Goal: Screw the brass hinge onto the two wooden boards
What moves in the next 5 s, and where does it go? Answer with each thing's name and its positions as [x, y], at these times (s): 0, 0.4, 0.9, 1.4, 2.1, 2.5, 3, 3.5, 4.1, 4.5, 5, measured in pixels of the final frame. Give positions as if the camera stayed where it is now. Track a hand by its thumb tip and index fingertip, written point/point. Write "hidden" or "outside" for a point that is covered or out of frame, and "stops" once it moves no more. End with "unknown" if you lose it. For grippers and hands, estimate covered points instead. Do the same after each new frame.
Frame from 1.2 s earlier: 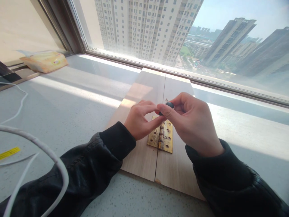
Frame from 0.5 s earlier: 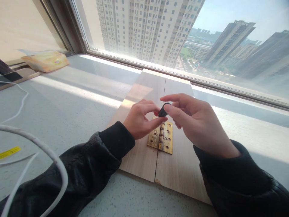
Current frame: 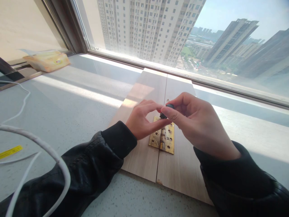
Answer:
left hand: [170, 119]/[167, 113] [167, 117]/[161, 117] [171, 119]/[164, 117] [170, 120]/[169, 118] [169, 120]/[162, 115] [169, 118]/[163, 117] [169, 122]/[168, 121] [172, 121]/[169, 114] [169, 120]/[161, 117] [170, 117]/[160, 116] [170, 119]/[164, 116]
right hand: [163, 109]/[169, 110] [162, 109]/[160, 108] [162, 109]/[167, 112] [165, 109]/[163, 105] [161, 108]/[165, 110] [162, 108]/[168, 110] [161, 109]/[174, 114] [163, 108]/[177, 114] [164, 110]/[160, 104] [166, 107]/[157, 106] [162, 108]/[160, 109]

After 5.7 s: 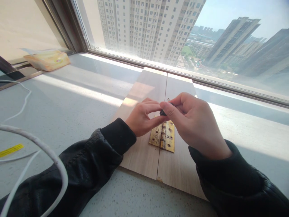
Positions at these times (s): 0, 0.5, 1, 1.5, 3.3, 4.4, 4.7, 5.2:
screwdriver with dark handle: [164, 111] [166, 110] [165, 111] [166, 112] [205, 108] [195, 125] [201, 140] [196, 135]
small metal screw: hidden hidden hidden hidden [186, 113] [186, 110] [174, 125] [175, 122]
left hand: [171, 119]/[169, 116] [170, 117]/[168, 115] [170, 118]/[164, 117] [170, 120]/[166, 119] [152, 100]/[152, 102] [154, 105]/[155, 107] [155, 106]/[156, 108] [157, 111]/[159, 111]
right hand: [160, 105]/[169, 111] [162, 104]/[173, 111] [160, 107]/[168, 113] [161, 106]/[171, 114] [211, 98]/[211, 107] [189, 114]/[191, 118] [178, 124]/[182, 131] [179, 119]/[180, 127]

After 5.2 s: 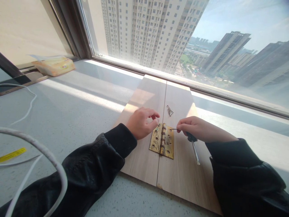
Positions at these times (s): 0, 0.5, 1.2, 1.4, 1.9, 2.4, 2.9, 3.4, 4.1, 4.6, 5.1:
screwdriver with dark handle: [193, 142] [179, 153] [175, 152] [175, 152] stops
small metal screw: [174, 129] [158, 139] stops
left hand: [157, 118]/[159, 118] [152, 114]/[155, 113] stops
right hand: [177, 126]/[178, 133] [161, 136]/[166, 145] [159, 133]/[167, 141] [159, 134]/[164, 140] [159, 133]/[163, 137] [159, 134]/[165, 138] [158, 135]/[165, 139] [159, 133]/[165, 139] [160, 141]/[159, 144] [161, 134]/[162, 137] [161, 136]/[159, 135]

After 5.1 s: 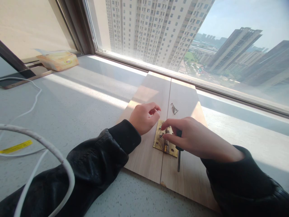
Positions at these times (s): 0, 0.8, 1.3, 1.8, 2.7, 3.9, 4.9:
screwdriver with dark handle: [180, 148] [178, 149] [177, 151] [177, 153] [179, 152] [184, 135] [180, 127]
left hand: [158, 112]/[160, 113] [158, 113]/[160, 113] [158, 112]/[160, 113] [158, 112]/[160, 113] [158, 112]/[160, 113] [158, 112]/[160, 113] [165, 129]/[172, 124]
right hand: [166, 134]/[164, 133] [165, 135]/[163, 136] [164, 134]/[166, 135] [162, 133]/[169, 136] [166, 134]/[164, 136] [171, 116]/[179, 124] [166, 121]/[171, 121]

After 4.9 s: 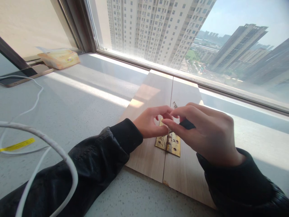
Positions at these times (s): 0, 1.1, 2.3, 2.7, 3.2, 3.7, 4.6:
screwdriver with dark handle: [183, 125] [179, 124] [177, 127] stops
left hand: [168, 128]/[175, 123] [176, 133]/[173, 127] [177, 139]/[173, 127] [176, 137]/[173, 129] [176, 136]/[172, 130] [178, 138]/[173, 131] [177, 139]/[175, 129]
right hand: [169, 120]/[174, 120] [175, 131]/[176, 122] [174, 134]/[175, 126] [179, 130]/[172, 122] [180, 129]/[171, 121] [176, 132]/[170, 119] [173, 132]/[171, 125]

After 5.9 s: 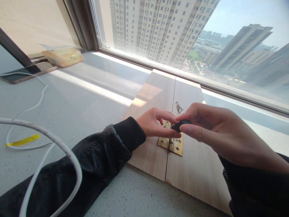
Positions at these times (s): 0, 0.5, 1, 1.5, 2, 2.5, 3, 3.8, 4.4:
screwdriver with dark handle: [180, 126] [180, 123] [179, 123] [183, 124] [183, 122] [179, 125] [176, 122] [177, 120] [177, 122]
left hand: [183, 139]/[181, 131] [182, 135]/[177, 128] [180, 141]/[179, 125] [182, 135]/[181, 130] [182, 135]/[181, 130] [179, 138]/[175, 126] [182, 136]/[176, 129] [180, 133]/[178, 127] [180, 137]/[170, 127]
right hand: [180, 128]/[178, 125] [177, 125]/[178, 123] [174, 126]/[184, 126] [182, 127]/[177, 123] [174, 125]/[181, 124] [172, 133]/[176, 130] [176, 125]/[171, 121] [174, 123]/[178, 120] [168, 124]/[177, 128]

